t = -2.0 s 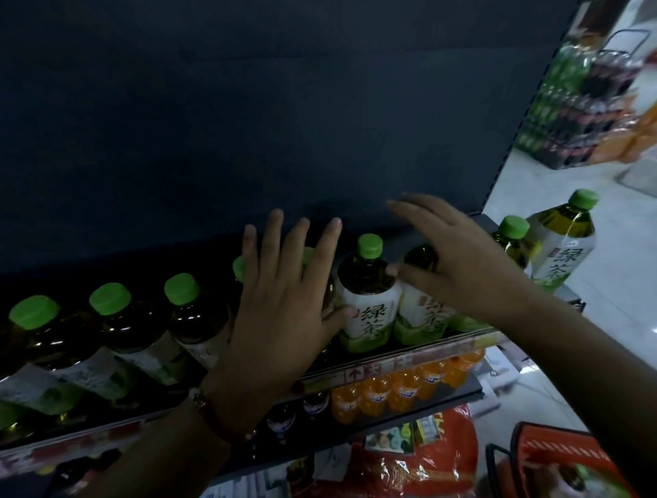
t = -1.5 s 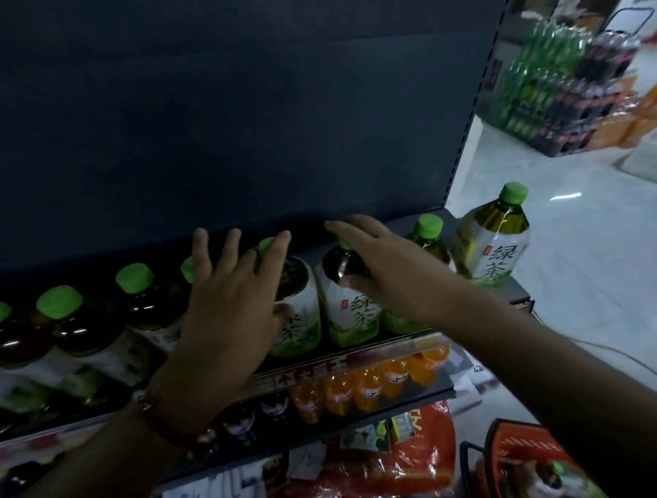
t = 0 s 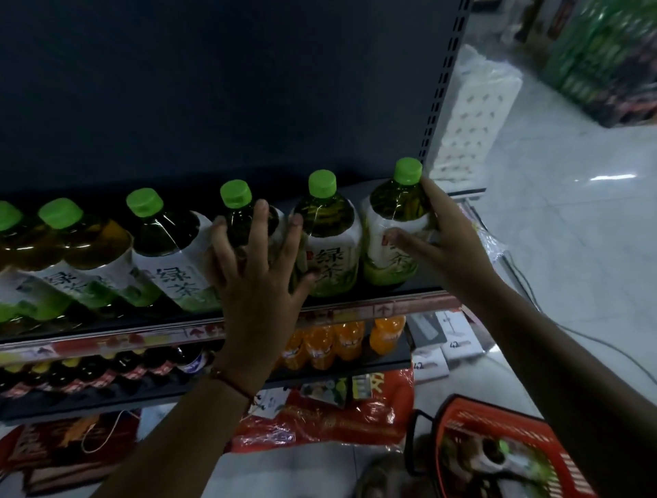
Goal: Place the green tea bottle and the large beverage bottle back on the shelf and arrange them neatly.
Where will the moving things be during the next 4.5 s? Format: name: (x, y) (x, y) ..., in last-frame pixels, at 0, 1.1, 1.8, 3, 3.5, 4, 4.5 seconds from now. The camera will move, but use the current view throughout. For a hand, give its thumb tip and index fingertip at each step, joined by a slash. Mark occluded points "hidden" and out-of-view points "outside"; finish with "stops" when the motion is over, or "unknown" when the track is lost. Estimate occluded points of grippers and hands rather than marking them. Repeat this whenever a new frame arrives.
orange soda bottle: (387, 334) (387, 334) (386, 328) (378, 346) stops
orange soda bottle: (294, 349) (294, 349) (294, 349) (294, 349) (294, 349) (291, 356) (284, 360)
left hand: (309, 274)/(289, 213) (354, 374)/(348, 345) (367, 344)/(354, 309) (344, 351)/(332, 313) (282, 365)/(255, 334) (267, 359)/(257, 331) (239, 374)/(218, 350)
right hand: (385, 233)/(400, 183) (376, 356)/(399, 335) (372, 355)/(384, 338) (352, 334)/(350, 306) (298, 348)/(294, 315) (280, 336)/(289, 321) (231, 357)/(233, 325)

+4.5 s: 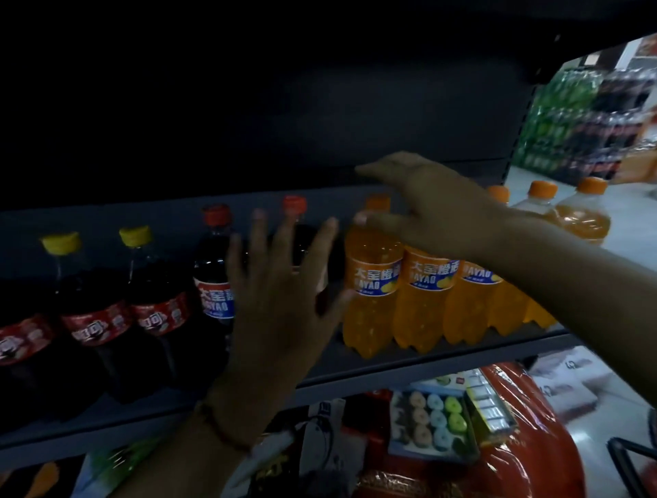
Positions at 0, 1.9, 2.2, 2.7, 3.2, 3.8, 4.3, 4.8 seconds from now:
large dark soda bottle with red cap: (301, 262) (283, 289) stops
large dark soda bottle with red cap: (218, 291) (237, 284) (221, 289) (182, 301) stops
small cola bottle with yellow cap: (161, 311) (152, 306) (136, 311) (135, 314) (161, 310) (148, 315) stops
small cola bottle with yellow cap: (97, 321) (97, 321) (97, 313) (126, 313) (145, 311) (120, 317) (133, 316) (133, 316)
small cola bottle with yellow cap: (20, 337) (20, 337) (20, 337) (20, 337) (20, 337) (8, 335) (61, 324) (97, 315)
left hand: (353, 286)/(317, 217) (170, 334)/(124, 273) (116, 351)/(63, 289) (135, 355)/(71, 300) (162, 353)/(90, 298) (21, 393)/outside (79, 378)/(7, 345) (113, 370)/(68, 329)
right hand: (355, 215)/(354, 158) (220, 232)/(224, 195) (224, 231)/(221, 195) (138, 256)/(134, 216) (165, 250)/(172, 227) (66, 266)/(73, 217) (80, 255)/(88, 209) (160, 251)/(162, 222)

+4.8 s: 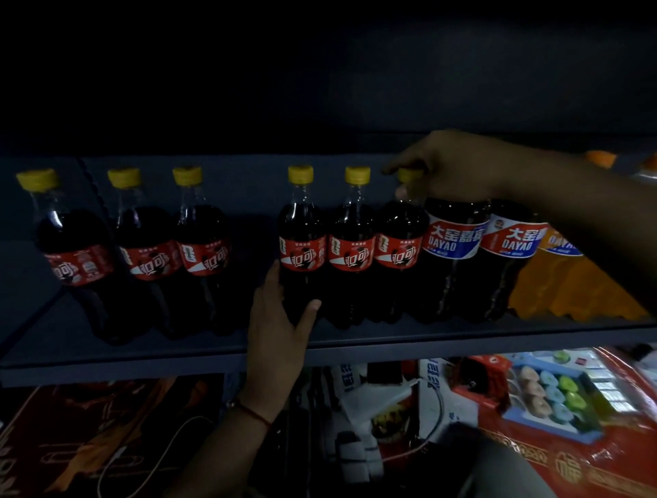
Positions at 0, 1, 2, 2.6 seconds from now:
small cola bottle with yellow cap: (203, 254) (206, 254) (245, 257) (245, 257)
small cola bottle with yellow cap: (150, 258) (164, 255) (191, 256) (191, 256)
small cola bottle with yellow cap: (79, 262) (79, 262) (84, 262) (163, 254)
left hand: (318, 300)/(278, 260) (182, 311)/(131, 273) (124, 321)/(86, 286) (182, 316)/(151, 281)
right hand: (395, 192)/(382, 167) (182, 195)/(184, 166) (173, 207)/(171, 157) (204, 218)/(192, 154)

